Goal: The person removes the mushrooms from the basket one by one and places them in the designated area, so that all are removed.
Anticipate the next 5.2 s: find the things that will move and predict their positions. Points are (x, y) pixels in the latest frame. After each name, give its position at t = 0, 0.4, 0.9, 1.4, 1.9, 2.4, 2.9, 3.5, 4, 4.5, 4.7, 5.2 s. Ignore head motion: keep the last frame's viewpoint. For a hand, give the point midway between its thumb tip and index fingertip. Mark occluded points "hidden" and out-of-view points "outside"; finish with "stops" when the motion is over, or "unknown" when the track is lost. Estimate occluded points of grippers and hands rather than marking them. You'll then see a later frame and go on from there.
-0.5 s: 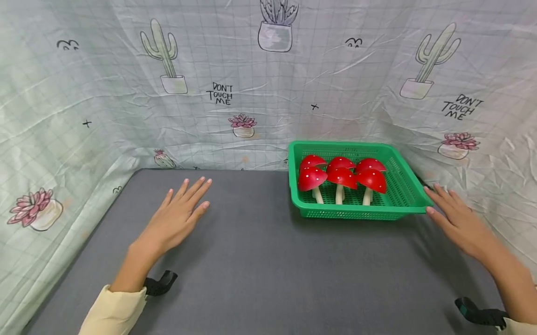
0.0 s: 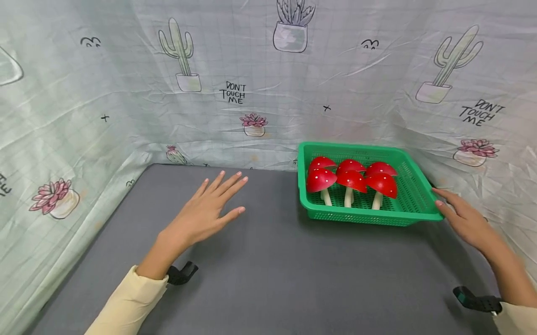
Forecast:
red-capped toy mushroom: (322, 182) (322, 182) (322, 182) (322, 182) (322, 182) (322, 182) (322, 182) (325, 187) (328, 186) (331, 170) (327, 165) (316, 160)
right hand: (434, 195) (430, 192) (434, 192) (425, 184) stops

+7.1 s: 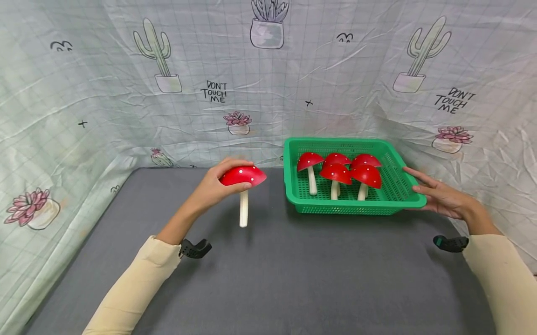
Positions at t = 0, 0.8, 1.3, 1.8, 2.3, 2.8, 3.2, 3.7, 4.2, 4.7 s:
red-capped toy mushroom: (244, 181) (215, 185) (207, 186) (199, 183) (198, 181) (193, 179) (188, 176) (185, 174) (185, 171) (185, 168)
left hand: (249, 174) (219, 177) (211, 180) (202, 176) (202, 173) (198, 171) (194, 169) (191, 167) (191, 164) (186, 160)

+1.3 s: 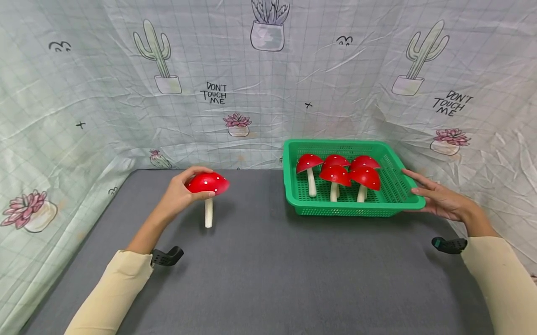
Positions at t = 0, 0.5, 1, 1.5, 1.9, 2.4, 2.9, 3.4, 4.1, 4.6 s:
red-capped toy mushroom: (208, 188) (200, 185) (199, 182) (193, 181) (188, 178) (185, 176) (185, 173) (185, 169) (186, 174) (185, 179)
left hand: (211, 181) (202, 177) (202, 175) (198, 172) (193, 170) (191, 169) (191, 165) (185, 161) (188, 168) (186, 174)

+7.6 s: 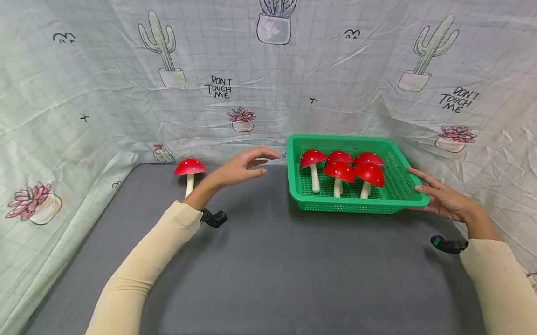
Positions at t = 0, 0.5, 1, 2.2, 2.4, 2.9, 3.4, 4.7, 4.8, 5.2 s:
red-capped toy mushroom: (339, 175) (339, 175) (339, 175) (339, 175) (339, 175) (339, 175) (339, 175) (343, 171) (343, 168) (336, 161)
left hand: (271, 166) (293, 165) (313, 164) (329, 159) (330, 160) (339, 162) (349, 169) (349, 172) (349, 169) (343, 159)

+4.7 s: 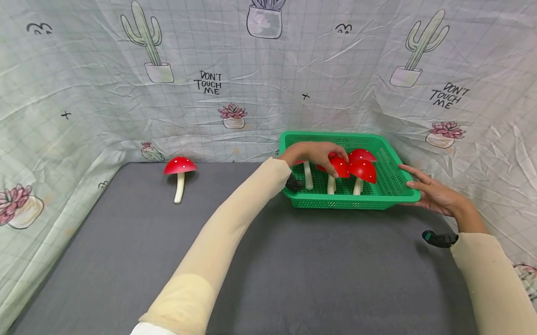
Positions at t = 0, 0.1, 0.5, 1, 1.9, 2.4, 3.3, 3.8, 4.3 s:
red-capped toy mushroom: (336, 168) (335, 166) (329, 158) (322, 154) (296, 153) (285, 156) (267, 163) (254, 169) (244, 172)
left hand: (342, 169) (342, 166) (336, 156) (327, 151) (301, 148) (293, 153) (275, 156) (260, 162) (251, 168)

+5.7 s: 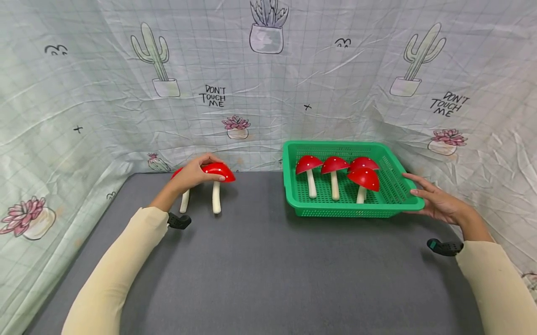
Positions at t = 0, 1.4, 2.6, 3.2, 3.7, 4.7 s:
left hand: (221, 170) (227, 166) (226, 175) (229, 167) (253, 160) (288, 163)

